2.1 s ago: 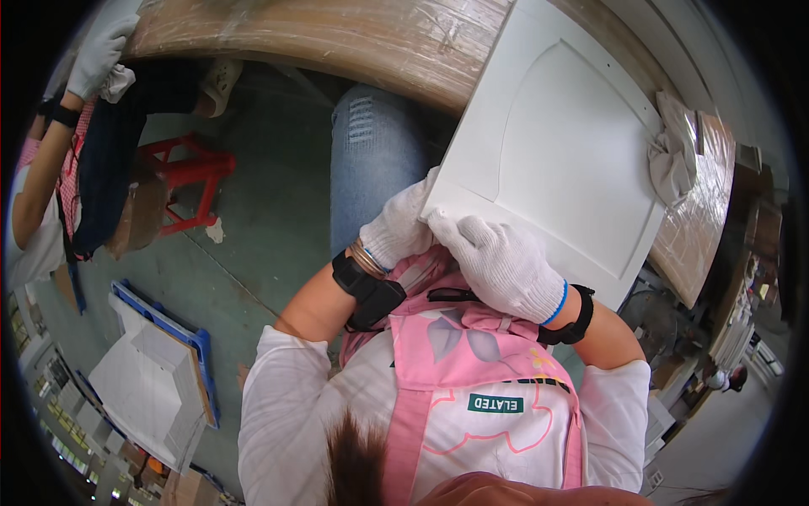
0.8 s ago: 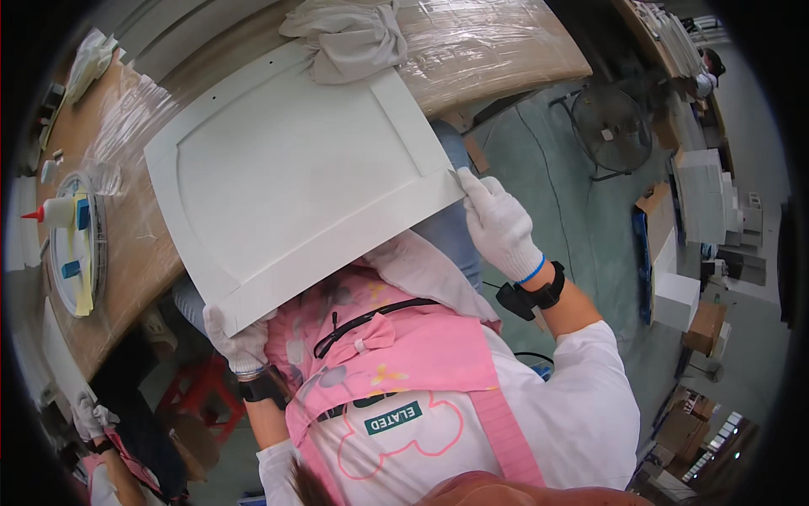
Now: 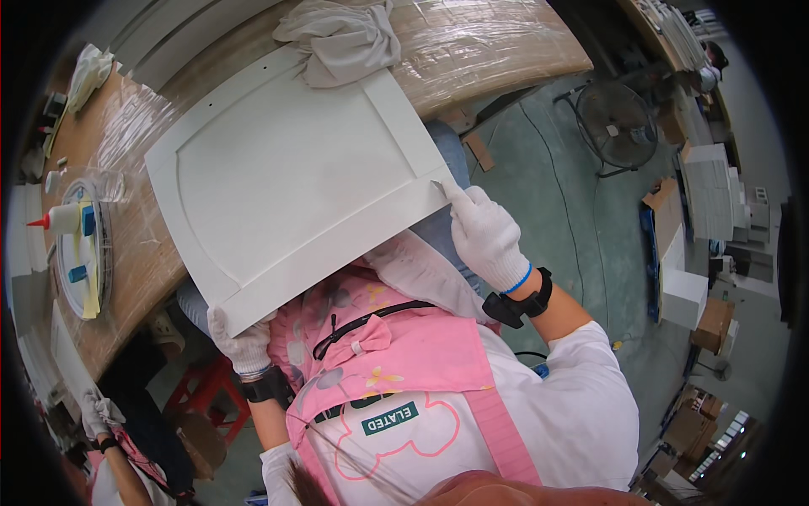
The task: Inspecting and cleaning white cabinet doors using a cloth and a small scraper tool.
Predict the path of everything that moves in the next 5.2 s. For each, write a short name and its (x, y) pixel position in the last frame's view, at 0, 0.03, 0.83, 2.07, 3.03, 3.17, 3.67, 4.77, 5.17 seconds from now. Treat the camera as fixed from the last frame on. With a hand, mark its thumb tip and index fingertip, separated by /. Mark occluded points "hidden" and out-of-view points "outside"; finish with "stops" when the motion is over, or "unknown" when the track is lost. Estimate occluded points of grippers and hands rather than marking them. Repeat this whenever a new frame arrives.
white cabinet door: (298, 183) (298, 183) (299, 183) (298, 184) (305, 170) (305, 172) (292, 171) (291, 165) (294, 186)
off-white wiping cloth: (341, 42) (341, 42) (341, 42) (341, 42) (341, 42) (341, 42) (341, 42) (341, 42) (318, 2)
small metal scraper blade: (439, 187) (442, 181) (442, 185) (432, 186) (329, 253) (389, 180) (278, 301) (276, 137) (331, 8)
left hand: (210, 312)/(223, 280) (210, 313)/(223, 280) (211, 314)/(224, 281) (212, 314)/(226, 282) (239, 303)/(264, 274) (244, 299)/(268, 274) (219, 300)/(267, 261) (238, 275)/(260, 253) (239, 300)/(248, 279)
right hand: (461, 210)/(451, 175) (461, 211)/(451, 176) (463, 210)/(453, 176) (453, 214)/(440, 175) (372, 256)/(347, 229) (408, 206)/(394, 174) (313, 292)/(272, 286) (291, 143)/(298, 142) (338, 13)/(346, 19)

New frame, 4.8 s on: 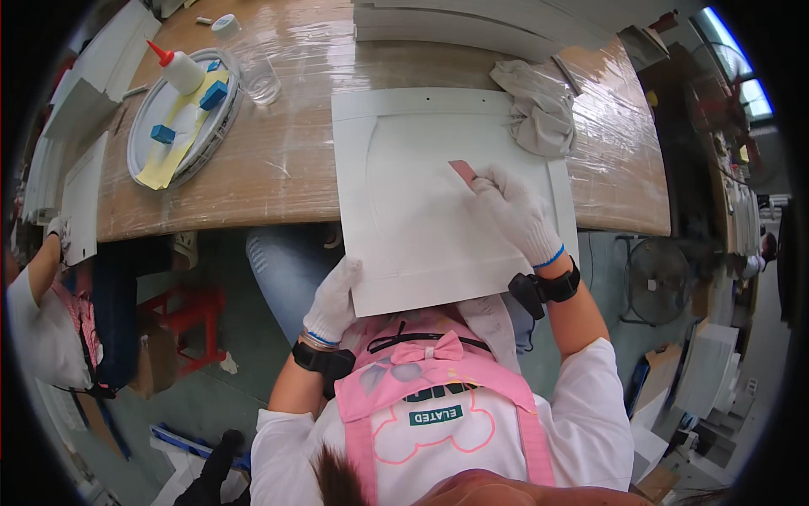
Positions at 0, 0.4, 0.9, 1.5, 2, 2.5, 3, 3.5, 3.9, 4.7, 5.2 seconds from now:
white cabinet door: (453, 199) (433, 212) (423, 212) (424, 216) (423, 218) (424, 219) (426, 220) (424, 220) (423, 221) (424, 220) (428, 216)
off-white wiping cloth: (536, 109) (536, 83) (552, 101) stops
small metal scraper blade: (464, 172) (543, 95) (552, 128) (515, 114) (461, 112) (451, 117) (454, 122) (449, 132) (447, 130) (450, 117) (436, 108)
left hand: (349, 256)/(375, 248) (329, 276)/(344, 262) (309, 280)/(327, 267) (324, 285)/(340, 271) (333, 287)/(346, 273) (337, 285)/(351, 275) (338, 287)/(351, 274) (336, 282)/(352, 272) (338, 284)/(351, 273) (337, 281)/(353, 272) (344, 281)/(357, 268)
right hand: (477, 188)/(476, 189) (547, 105)/(545, 111) (559, 135)/(551, 143) (522, 125)/(526, 121) (461, 137)/(467, 119) (456, 141)/(460, 126) (456, 148)/(457, 127) (455, 152)/(459, 132) (452, 151)/(454, 133) (455, 134)/(456, 124) (434, 124)/(439, 113)

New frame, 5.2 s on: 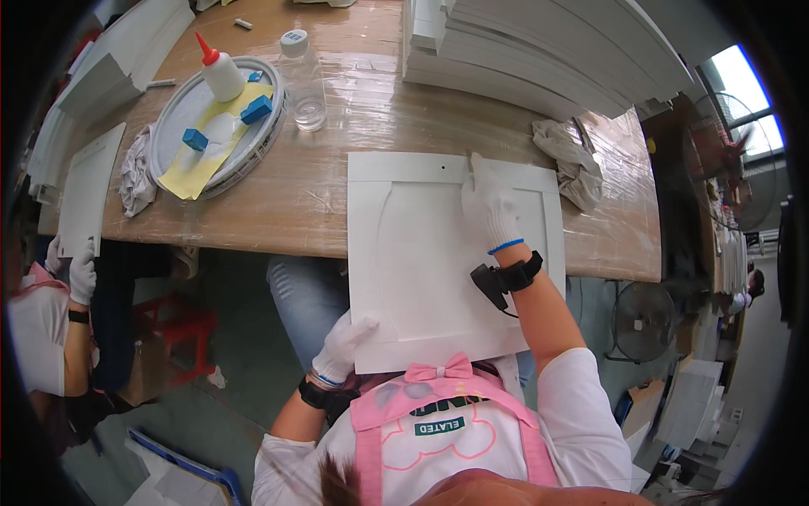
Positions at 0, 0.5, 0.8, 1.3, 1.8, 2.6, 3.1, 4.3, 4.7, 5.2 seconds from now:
white cabinet door: (453, 262) (454, 260) (455, 257) (455, 257) (453, 259) (447, 253) (455, 248) (469, 238) (469, 239) (469, 232)
off-white wiping cloth: (570, 163) (570, 163) (570, 163) (570, 163) (570, 163) (570, 163) (561, 146) (652, 234) (670, 253) (534, 281)
small metal scraper blade: (470, 162) (338, 164) hidden hidden hidden (415, 110) hidden hidden hidden hidden
left hand: (370, 317)/(381, 304) (379, 320)/(388, 309) (384, 320)/(394, 308) (385, 321)/(396, 310) (384, 320)/(394, 306) (378, 342)/(388, 318) (382, 324)/(392, 300) (366, 286)/(374, 278) (364, 286)/(371, 278) (355, 303)/(328, 269)
right hand: (467, 177)/(472, 166) (350, 183)/(353, 172) (397, 174)/(405, 158) (370, 189)/(380, 170) (421, 176)/(431, 161) (414, 113)/(411, 124) (578, 160)/(593, 148) (630, 179)/(626, 173) (631, 206)/(625, 198) (559, 251)/(542, 234)

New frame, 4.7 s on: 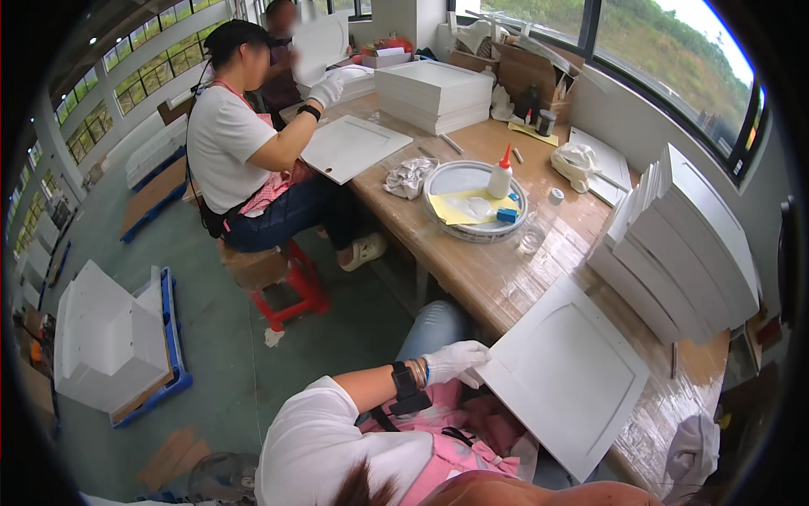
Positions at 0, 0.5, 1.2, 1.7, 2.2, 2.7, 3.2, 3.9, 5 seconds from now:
off-white wiping cloth: (693, 453) (595, 398) (536, 366) (591, 406) (607, 386) (600, 407) (602, 406) (602, 406) (597, 399)
clear plastic bottle with white cap: (540, 224) (540, 224) (540, 224) (540, 224) (534, 222) (538, 248) (529, 293) (535, 275) (531, 245)
left hand: (488, 354)/(491, 358) (490, 345)/(488, 320) (521, 368)/(545, 342) (524, 286)/(508, 248) (545, 237)/(524, 200) (532, 269)/(532, 229) (513, 286)/(531, 272) (517, 268)/(537, 250) (483, 318)/(478, 300)
right hand: (680, 411)/(679, 405) (619, 390)/(614, 378) (525, 367)/(548, 322) (614, 399)/(621, 377) (582, 405)/(610, 373) (605, 390)/(618, 371) (608, 386)/(621, 367) (608, 384)/(621, 367) (611, 372)/(619, 363)

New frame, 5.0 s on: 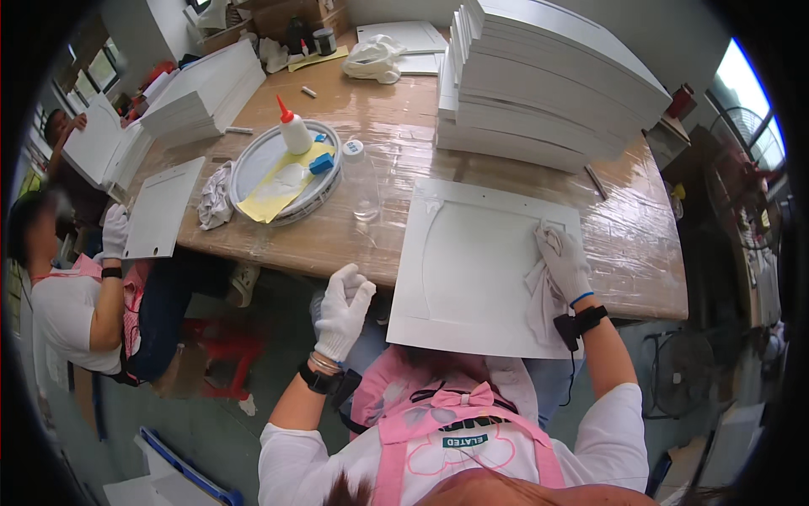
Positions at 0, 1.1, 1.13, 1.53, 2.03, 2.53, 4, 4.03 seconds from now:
off-white wiping cloth: (545, 285) (429, 235) (426, 240) (449, 225) (557, 254) (561, 261) (577, 251) (576, 250)
left hand: (371, 285)/(356, 268) (428, 324)/(439, 311) (427, 324)/(438, 311) (418, 323)/(428, 317) (409, 319)/(417, 313) (408, 319)/(416, 311) (400, 317)/(407, 312) (400, 317)/(407, 313)
right hand: (542, 245)/(545, 231) (420, 197)/(429, 196) (418, 207)/(425, 205) (454, 194)/(464, 187) (559, 215)/(565, 220) (569, 229)/(575, 229) (580, 218)/(582, 216) (580, 216)/(581, 214)

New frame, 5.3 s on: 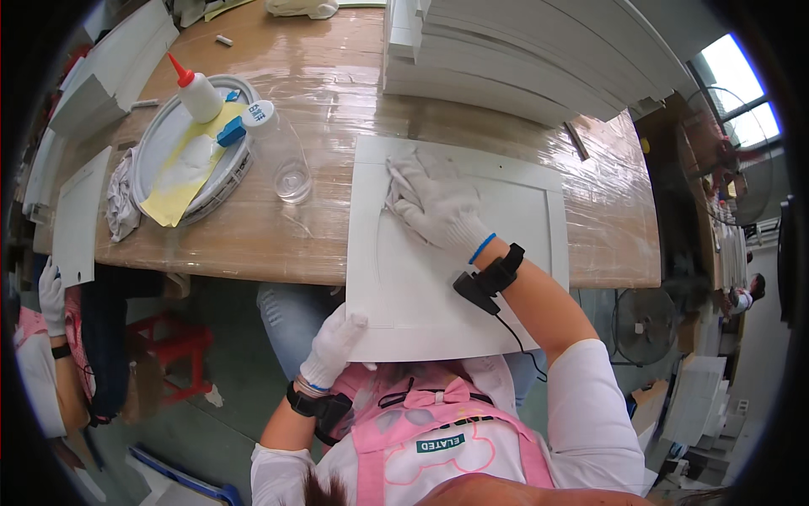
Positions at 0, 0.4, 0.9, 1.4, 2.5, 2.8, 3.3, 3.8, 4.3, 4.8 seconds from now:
white cabinet door: (455, 253) (448, 250) (451, 258) (451, 253) (451, 254) (447, 260) (441, 271) stops
off-white wiping cloth: (407, 187) (475, 225) (409, 183) (416, 207) (428, 225) (433, 232) stops
small metal scraper blade: (415, 125) (415, 125) (415, 125) (415, 125) (415, 125) (414, 139) (413, 163) (411, 190) (401, 194) (404, 189)
left hand: (360, 313)/(372, 307) (365, 331)/(374, 318) (366, 347)/(376, 339) (368, 342)/(378, 330) (367, 337)/(375, 323) (364, 343)/(372, 329) (358, 355)/(370, 342) (354, 351)/(366, 337) stops
right hand: (407, 209)/(405, 166) (488, 243)/(464, 220) (419, 198)/(408, 175) (422, 198)/(408, 178) (429, 231)/(412, 219) (422, 125)/(434, 130) (425, 129)/(430, 131) (437, 200)/(430, 191) (429, 207)/(417, 196) (432, 204)/(416, 192)

